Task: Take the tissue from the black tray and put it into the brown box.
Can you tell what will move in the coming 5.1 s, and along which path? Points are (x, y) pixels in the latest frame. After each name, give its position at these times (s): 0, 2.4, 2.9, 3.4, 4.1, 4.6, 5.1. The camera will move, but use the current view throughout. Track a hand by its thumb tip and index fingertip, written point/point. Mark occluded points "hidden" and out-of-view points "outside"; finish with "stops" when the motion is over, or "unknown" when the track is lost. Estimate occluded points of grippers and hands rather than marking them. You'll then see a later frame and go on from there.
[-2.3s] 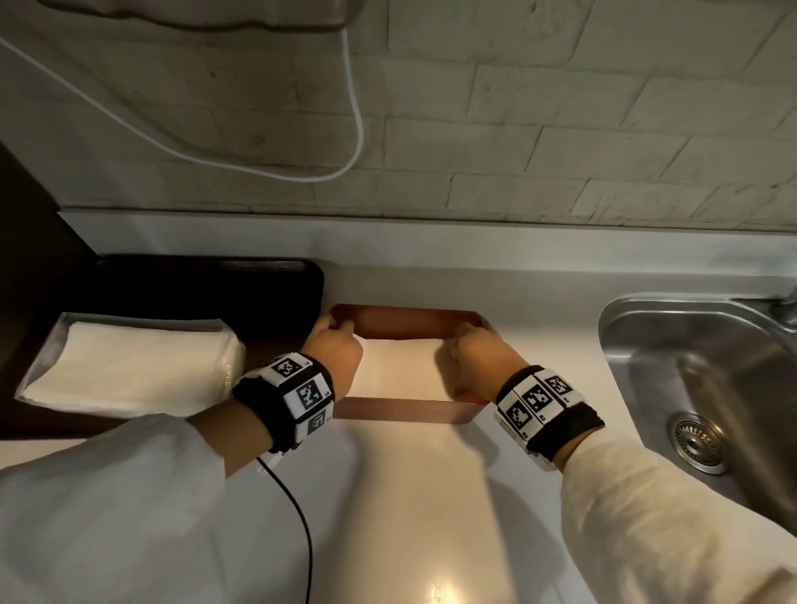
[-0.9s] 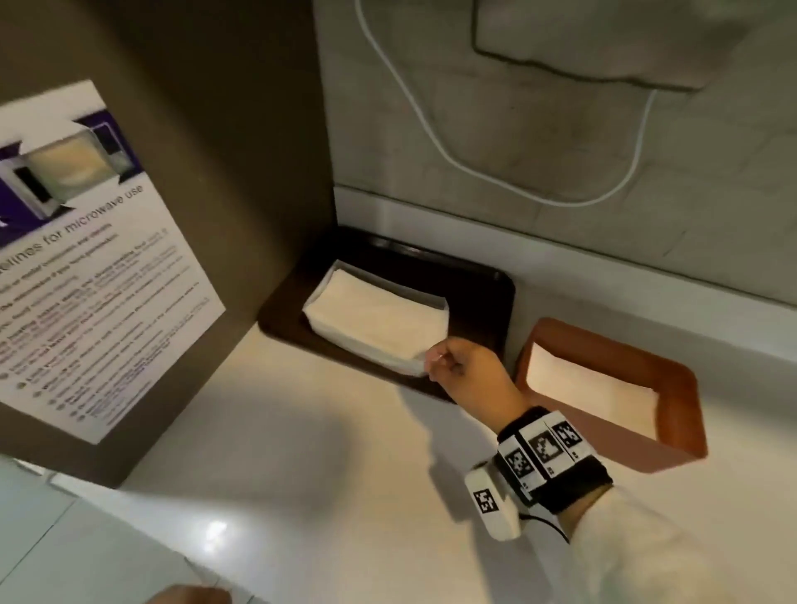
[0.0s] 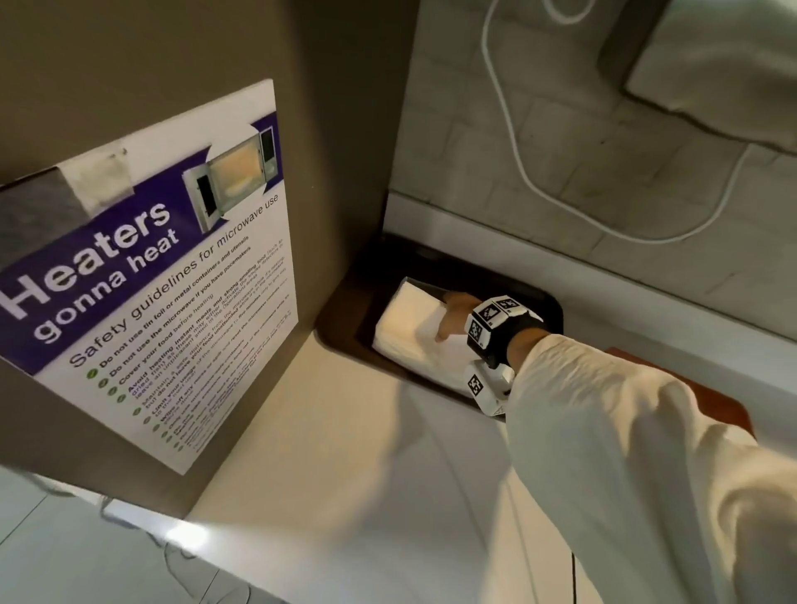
white tissue stack: hidden (747, 393) (747, 395) (725, 392) (682, 420) (686, 420) (671, 422)

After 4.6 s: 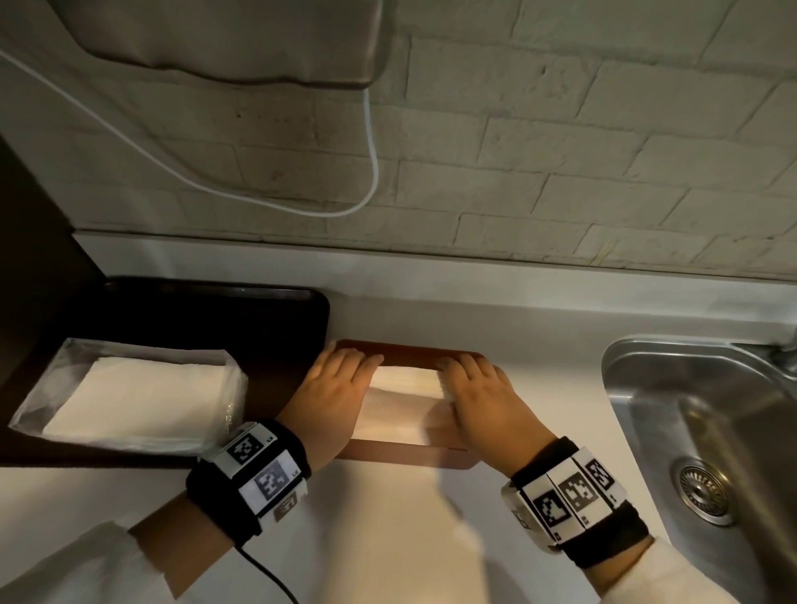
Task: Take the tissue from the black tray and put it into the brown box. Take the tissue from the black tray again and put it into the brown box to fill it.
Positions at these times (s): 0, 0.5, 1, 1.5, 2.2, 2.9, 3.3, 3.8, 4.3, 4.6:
white tissue stack: (406, 401) (402, 404) (397, 407) (396, 405) (396, 414) stops
white tissue stack: (139, 401) (139, 401) (139, 401) (139, 401) (139, 401) hidden hidden hidden hidden (148, 315)
clear plastic tissue bag: (133, 396) (133, 396) (133, 396) (133, 396) (133, 396) (133, 396) (133, 396) (154, 386) (174, 377) (185, 372)
left hand: (348, 395)/(366, 368) (336, 374)/(368, 359) (365, 368)/(366, 377) (351, 397)/(364, 375) unknown
right hand: (454, 403)/(437, 368) (467, 386)/(452, 384) (450, 407)/(446, 402) (445, 405)/(441, 388) unknown

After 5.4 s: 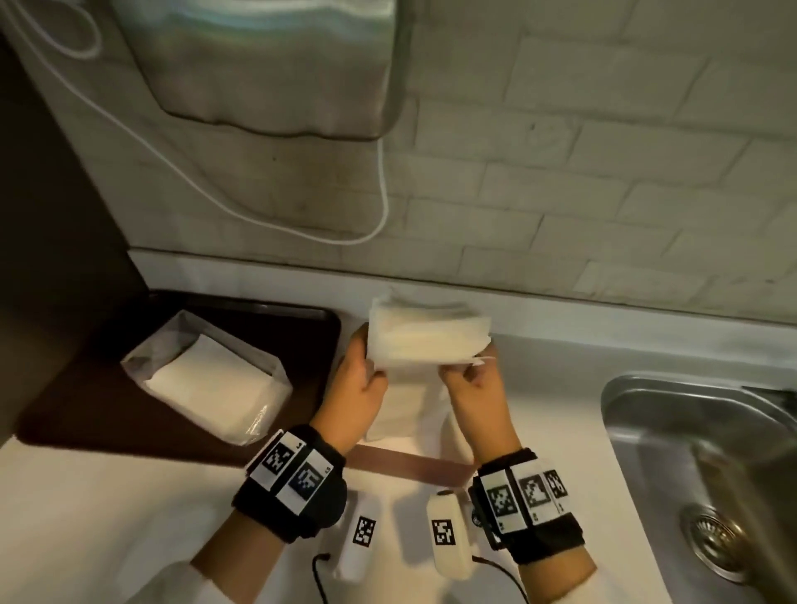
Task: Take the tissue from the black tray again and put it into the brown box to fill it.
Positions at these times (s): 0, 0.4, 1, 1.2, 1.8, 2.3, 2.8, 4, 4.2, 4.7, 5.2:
white tissue stack: (423, 349) (407, 365) (405, 370) (404, 372) (325, 544) outside outside outside outside stops
left hand: (390, 368)/(386, 318) (380, 376)/(366, 313) (381, 377)/(355, 313) (386, 364)/(367, 306) (274, 516)/(273, 463) (281, 554)/(292, 513) (319, 569)/(319, 526) (322, 560)/(330, 525) (325, 561)/(325, 534) (317, 562)/(328, 549) (334, 555)/(349, 517)
right hand: (437, 360)/(446, 327) (419, 374)/(437, 337) (414, 381)/(444, 349) (416, 378)/(427, 349) (349, 526)/(351, 482) (331, 547)/(339, 499) (329, 572)/(331, 542) (344, 544)/(328, 548) (346, 546)/(324, 550) (352, 548)/(340, 538) (355, 551)/(341, 541)

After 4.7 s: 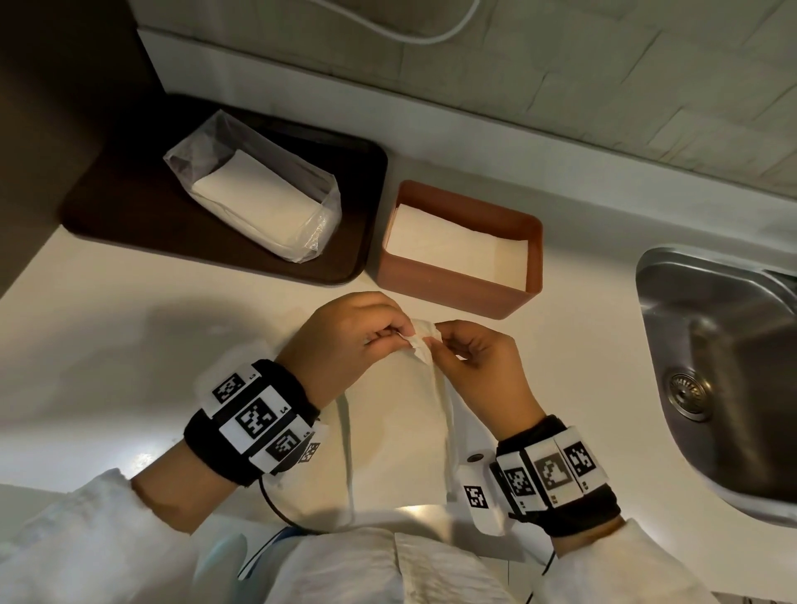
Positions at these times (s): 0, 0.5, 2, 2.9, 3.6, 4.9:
white tissue stack: (398, 418) (401, 416) (396, 417) (396, 410) (402, 409) (412, 303)
left hand: (410, 338)/(412, 335) (426, 334)/(429, 313) (395, 334)/(405, 323) (408, 328)/(426, 309) (411, 331)/(415, 337) (355, 263)/(363, 232)
right hand: (429, 340)/(417, 332) (433, 341)/(420, 332) (435, 333)/(421, 328) (431, 328)/(418, 325) (433, 322)/(420, 322) (458, 336)/(450, 304)

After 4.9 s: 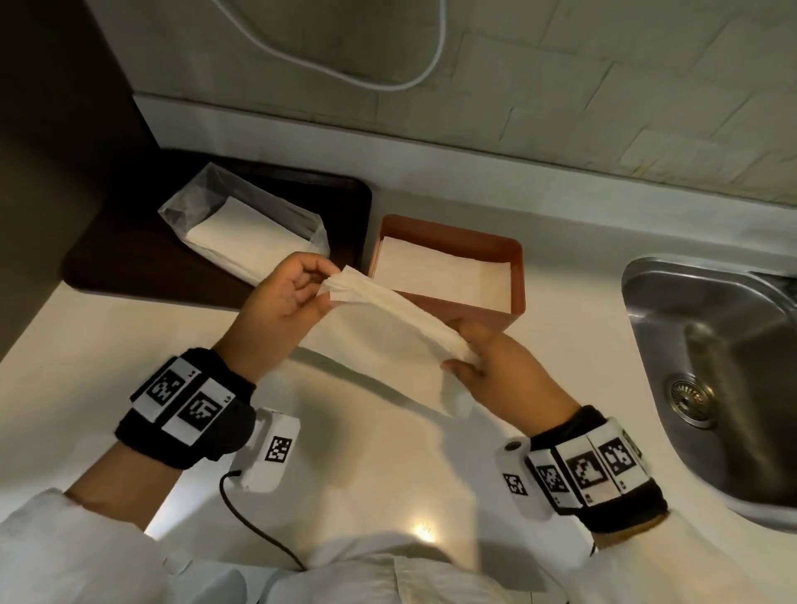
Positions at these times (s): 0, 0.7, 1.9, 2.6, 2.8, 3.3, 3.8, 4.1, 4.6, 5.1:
white tissue stack: (396, 334) (439, 256) (465, 258) (453, 264) (456, 263) (456, 267) stops
left hand: (338, 300)/(342, 272) (379, 243)/(408, 220) (399, 250)/(426, 218) (401, 252)/(416, 221) (397, 239)/(416, 215) (400, 237)/(409, 233) (404, 232)/(412, 239) (407, 284)/(416, 241) (402, 295)/(391, 248) (400, 238)/(396, 211)
right hand: (443, 362)/(434, 331) (500, 282)/(483, 256) (519, 274)/(505, 245) (514, 275)/(497, 245) (525, 261)/(503, 239) (503, 252)/(500, 247) (503, 306)/(492, 251) (505, 306)/(495, 254) (509, 309)/(497, 266) (499, 252)/(499, 223)

